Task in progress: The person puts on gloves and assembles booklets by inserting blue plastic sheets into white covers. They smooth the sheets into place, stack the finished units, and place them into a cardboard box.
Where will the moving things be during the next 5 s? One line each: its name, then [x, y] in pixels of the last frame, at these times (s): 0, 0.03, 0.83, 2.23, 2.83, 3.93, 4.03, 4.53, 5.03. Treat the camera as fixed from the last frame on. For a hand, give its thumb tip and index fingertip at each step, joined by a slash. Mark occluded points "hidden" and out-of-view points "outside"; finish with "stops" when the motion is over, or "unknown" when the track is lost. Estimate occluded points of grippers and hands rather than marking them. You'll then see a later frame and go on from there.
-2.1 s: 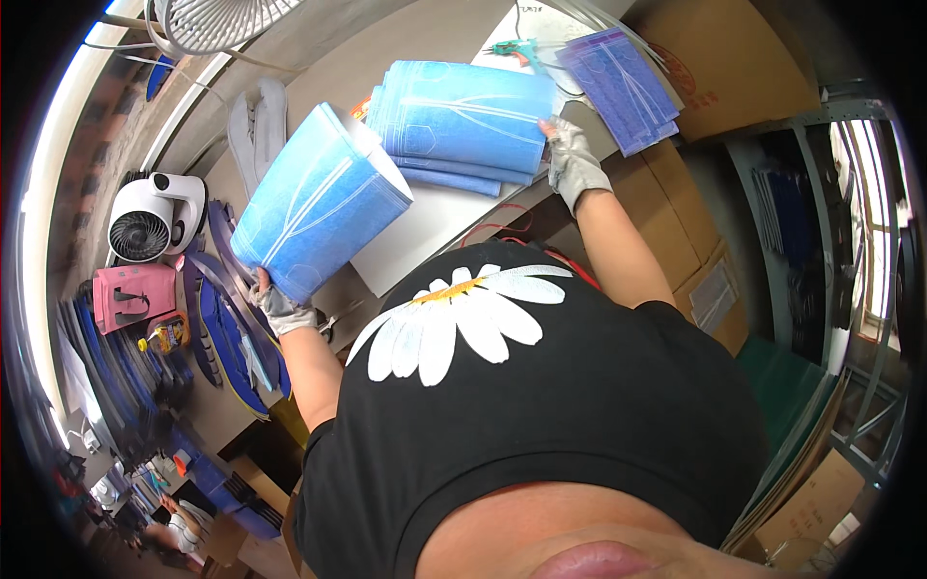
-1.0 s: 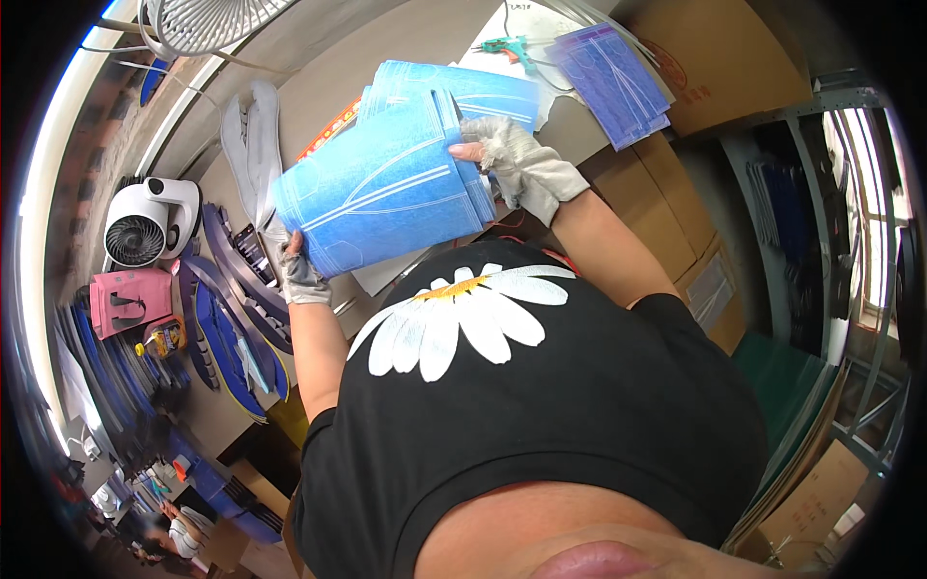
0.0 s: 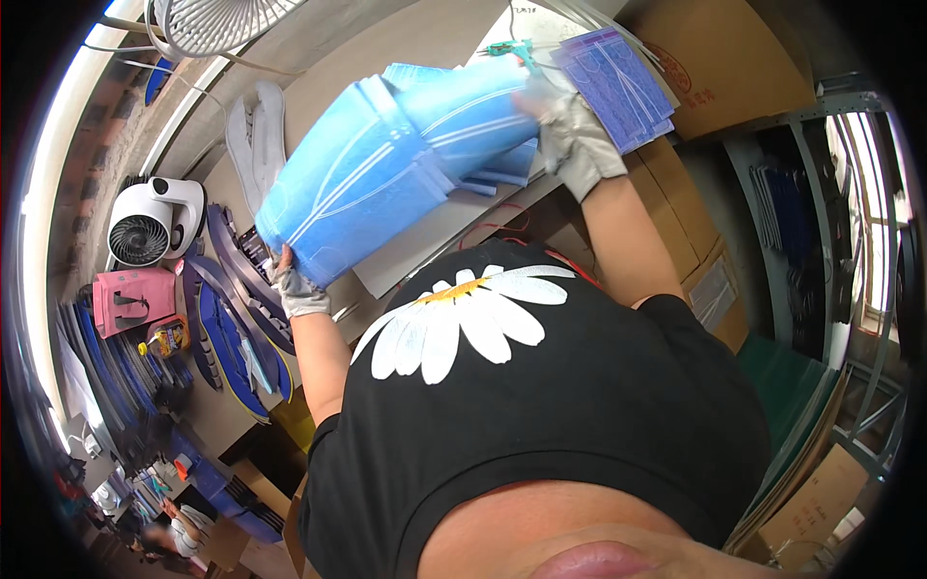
stack of light blue jeans-print sheets: [348, 185] [344, 183] [349, 197] [283, 230] [362, 187] [295, 232] [299, 225] [320, 227] [354, 132]
stack of light blue jeans-print sheets: [490, 162] [490, 162] [490, 162] [457, 122] [470, 99] [461, 126] [467, 125] [461, 129] [503, 118]
left hand: [286, 240]/[291, 227] [282, 244]/[288, 231] [272, 258]/[283, 246] [239, 294]/[242, 274] [271, 231]/[279, 214] [235, 283]/[234, 265] [236, 284]/[235, 267] [241, 274]/[247, 259] [245, 179]/[254, 156]
right hand: [506, 103]/[509, 91] [523, 95]/[522, 86] [456, 130]/[456, 126] [543, 97]/[533, 96] [440, 150]/[437, 142] [570, 108]/[563, 95] [579, 108]/[570, 94] [546, 136]/[543, 135] [549, 135]/[545, 138]

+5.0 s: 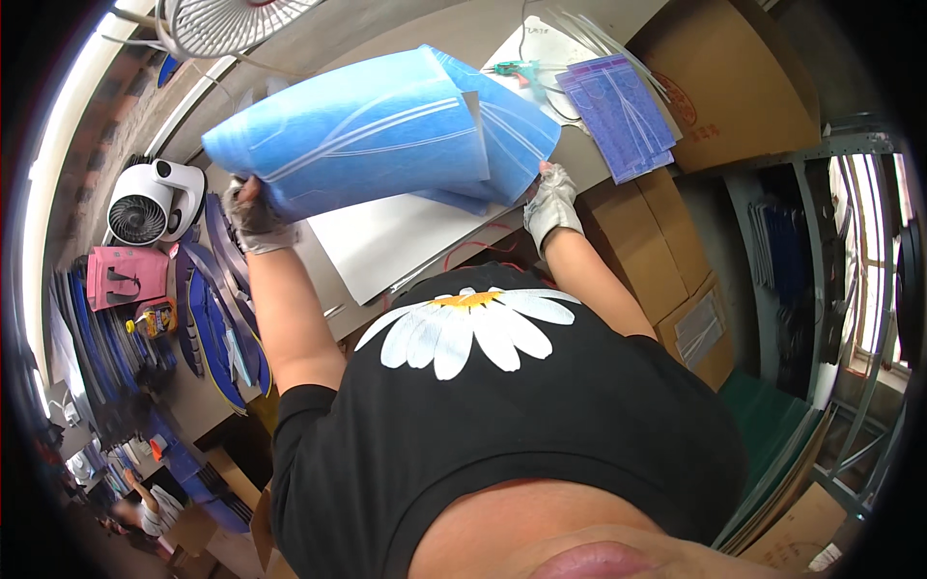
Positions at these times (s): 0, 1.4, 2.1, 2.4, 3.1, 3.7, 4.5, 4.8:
stack of light blue jeans-print sheets: [355, 138] [454, 137] [433, 152] [432, 152] [426, 151] [423, 151] [419, 167] [421, 158]
left hand: [245, 172]/[256, 150] [392, 88]/[388, 74] [438, 165]/[430, 181] [429, 171]/[408, 185] [449, 191]/[430, 159] [450, 196]/[428, 164] [422, 187]/[388, 165] [393, 218]/[362, 217]
right hand: [548, 159]/[544, 162] [505, 99]/[509, 113] [453, 120]/[470, 92] [463, 127]/[476, 110] [466, 195]/[452, 155] [439, 151]/[438, 117] [427, 132]/[430, 99] [444, 139]/[466, 99]

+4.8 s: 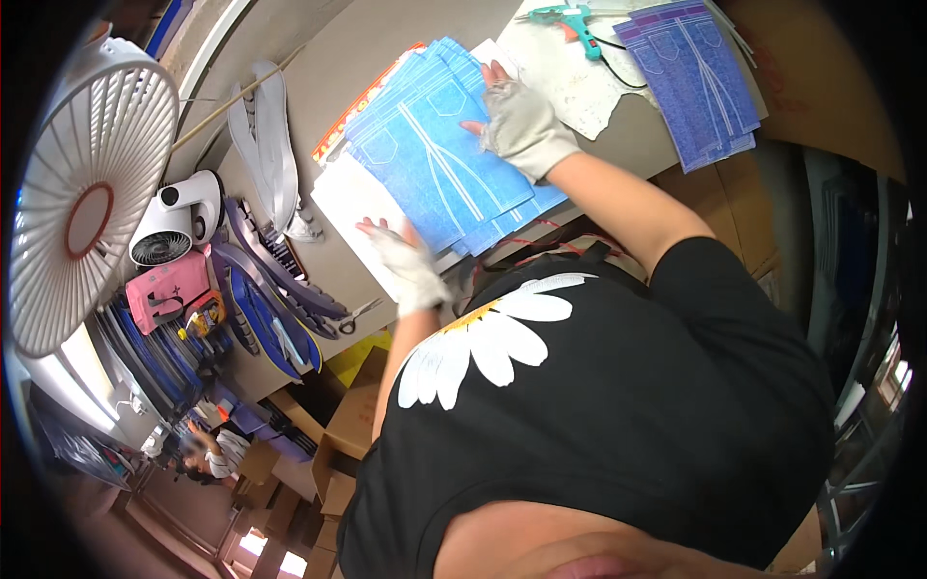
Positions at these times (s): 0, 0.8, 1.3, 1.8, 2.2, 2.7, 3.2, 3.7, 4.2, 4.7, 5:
stack of light blue jeans-print sheets: [439, 148] [428, 112] [447, 152] [433, 142] [452, 160] [456, 156] [455, 154] [458, 161] [457, 167] [464, 158] [455, 154]
left hand: [417, 219]/[386, 214] [392, 179]/[367, 157] [421, 225]/[385, 189] [396, 194]/[348, 166] [399, 166]/[368, 160] [398, 160]/[366, 138] [450, 179]/[422, 152] [431, 149]/[393, 129] [477, 252]/[444, 219] [422, 150]/[410, 144] [408, 166]/[396, 146]
right hand: [464, 120]/[485, 65] [506, 99]/[505, 77] [524, 140]/[509, 83] [520, 90]/[507, 82] [499, 144]/[501, 97] [502, 134]/[502, 94] [496, 202]/[480, 159] [432, 108]/[421, 64] [436, 109]/[439, 65] [491, 120]/[509, 118] [504, 124]/[501, 112]

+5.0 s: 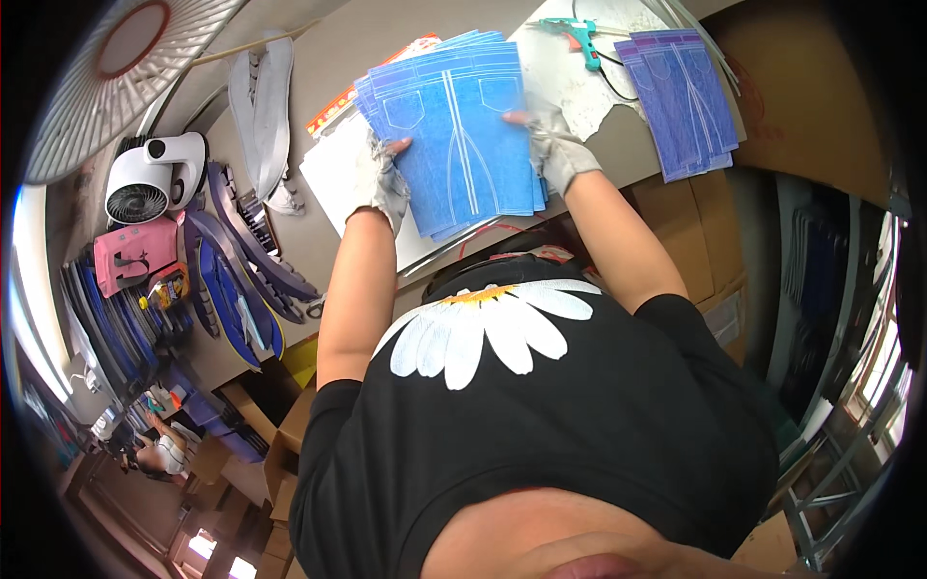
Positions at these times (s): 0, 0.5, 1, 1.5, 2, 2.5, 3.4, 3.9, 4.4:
stack of light blue jeans-print sheets: [455, 136] [457, 171] [442, 166] [437, 157] [432, 162] [441, 166] [449, 166] [424, 120] [433, 119]
left hand: [410, 139]/[398, 121] [391, 193]/[401, 172] [402, 226]/[408, 197] [440, 189]/[413, 155] [440, 191]/[411, 156] [394, 121]/[351, 103] [405, 164]/[384, 161] [350, 154]/[341, 132] [370, 140]/[362, 125]
right hand: [505, 115]/[502, 106] [517, 129]/[499, 120] [524, 146]/[506, 127] [469, 200]/[467, 156] [438, 121]/[444, 77] [464, 170]/[472, 126] [481, 136]/[498, 122] [502, 112]/[492, 86] [513, 95]/[499, 87]

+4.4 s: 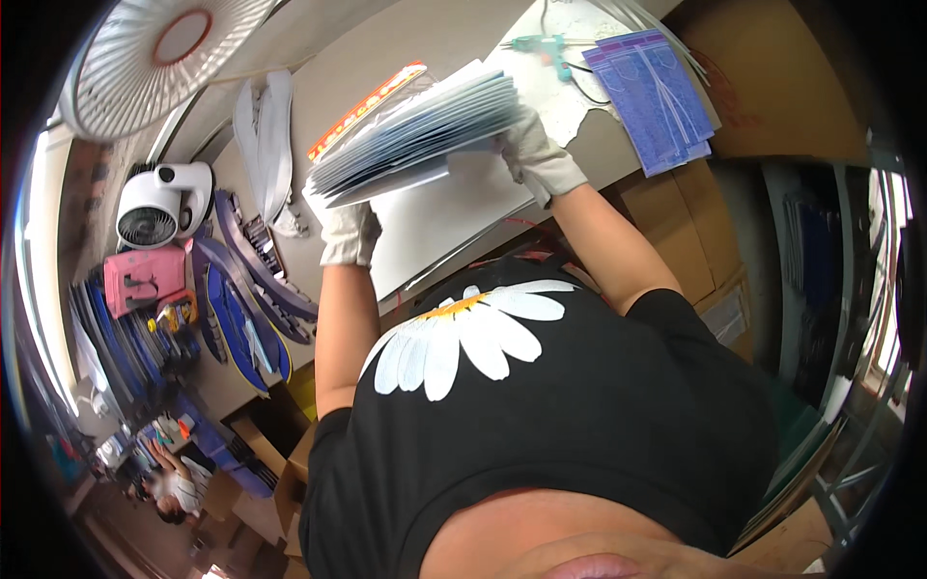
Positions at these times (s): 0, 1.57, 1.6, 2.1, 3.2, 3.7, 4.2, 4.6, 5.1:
stack of light blue jeans-print sheets: [417, 138] [681, 80] [674, 84] [646, 90] [716, 71] [695, 88] [718, 171] [715, 204] [674, 196]
stack of purple jeans-print sheets: [650, 100] [650, 100] [650, 100] [564, 69] [692, 71] [667, 83] [726, 145] [725, 186] hidden
left hand: [362, 162]/[354, 149] [617, 105]/[640, 84] [612, 108]/[629, 83] [610, 116]/[581, 115] [651, 77]/[641, 53] [646, 77]/[625, 62] [695, 161]/[688, 154] [689, 197]/[682, 194] [639, 189]/[634, 190]
right hand: [487, 107]/[474, 102] [692, 93]/[689, 89] [687, 94]/[686, 89] [657, 91]/[670, 94] [732, 104]/[730, 79] [699, 123]/[693, 119] [684, 220]/[683, 217] [693, 254]/[692, 256] [668, 235]/[664, 244]

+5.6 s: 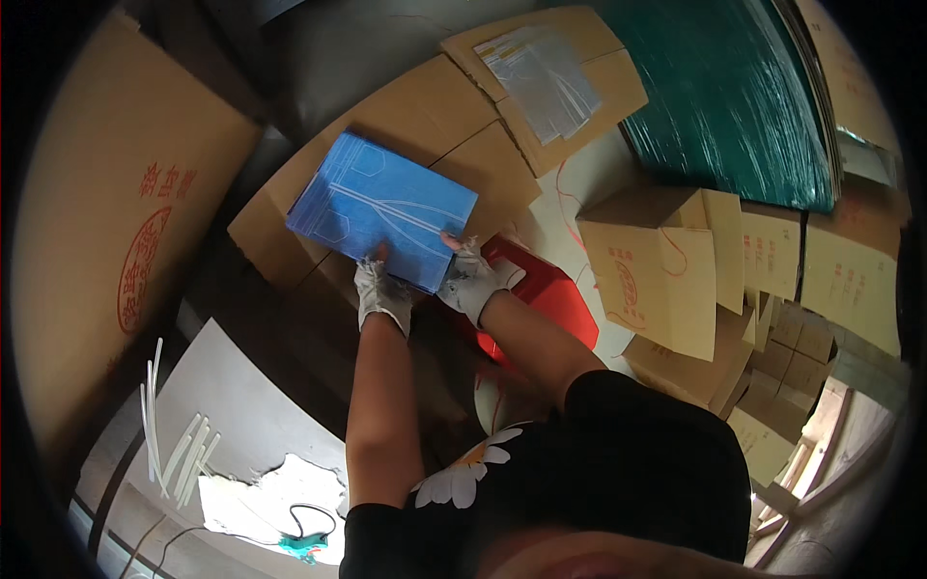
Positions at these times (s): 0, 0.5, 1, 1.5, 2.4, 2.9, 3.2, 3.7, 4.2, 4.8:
stack of light blue jeans-print sheets: [384, 210] [363, 215] [224, 470] [224, 430] [297, 554] stops
large white sheets: outside outside outside outside [459, 571] [465, 578] outside [463, 576] outside [460, 572]
left hand: [381, 237]/[378, 234] [366, 250]/[344, 242] [229, 510]/[223, 495] [373, 542]/[337, 565] [487, 556]/[482, 571] [491, 560]/[483, 573] [499, 572]/outside [491, 561]/[481, 569] outside/[480, 578] [477, 577]/outside
right hand: [445, 235]/[433, 230] [459, 230]/[447, 215] [293, 372]/[275, 347] [269, 369]/[266, 343] [409, 524]/[376, 521] [416, 533]/[381, 532] [407, 541]/[375, 538] [397, 540]/[380, 537] [426, 562]/[399, 550] [395, 528]/[386, 518]

